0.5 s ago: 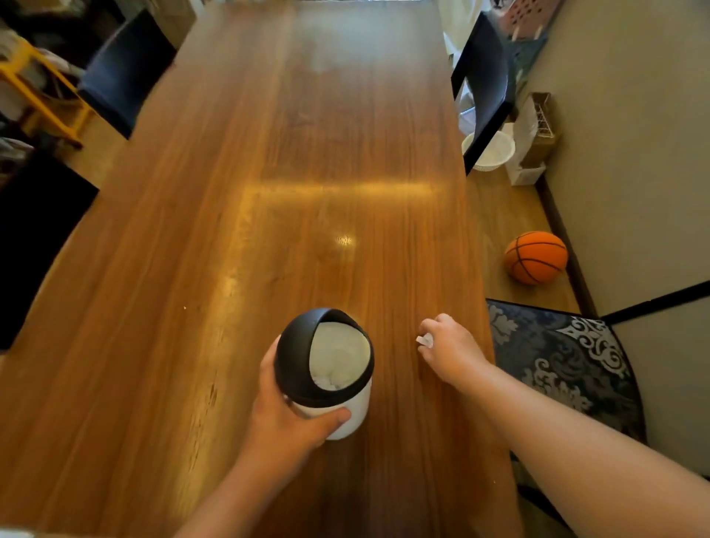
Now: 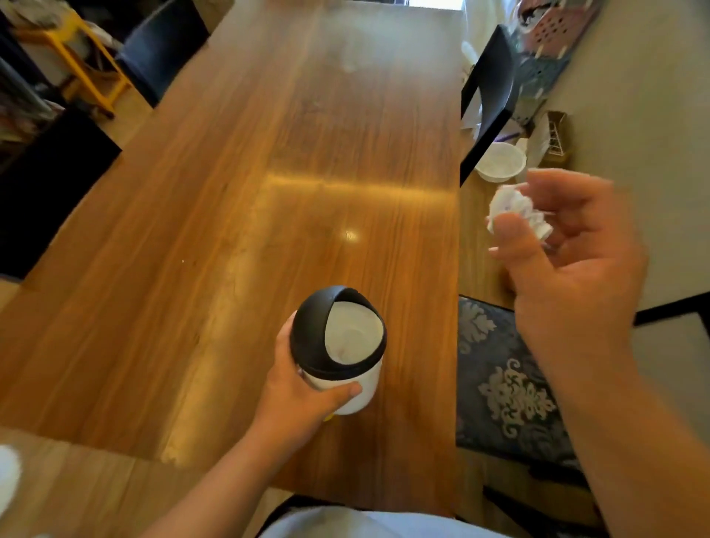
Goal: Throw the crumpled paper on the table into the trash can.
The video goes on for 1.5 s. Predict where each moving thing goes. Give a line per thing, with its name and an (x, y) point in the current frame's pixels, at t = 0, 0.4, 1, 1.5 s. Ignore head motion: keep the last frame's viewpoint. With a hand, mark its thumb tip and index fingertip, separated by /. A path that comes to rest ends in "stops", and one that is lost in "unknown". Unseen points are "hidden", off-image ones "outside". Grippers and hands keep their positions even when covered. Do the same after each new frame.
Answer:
crumpled white paper ball: (517, 214) (352, 360) (323, 347) (319, 360)
small white trash can with black domed lid: (339, 347) (334, 355) (307, 349) (304, 364)
left hand: (362, 390)/(304, 312) (360, 400)/(288, 319) (331, 391)/(281, 328) (324, 407)/(278, 341)
right hand: (499, 215)/(524, 182) (375, 359)/(386, 301) (385, 413)/(398, 365) (388, 415)/(399, 368)

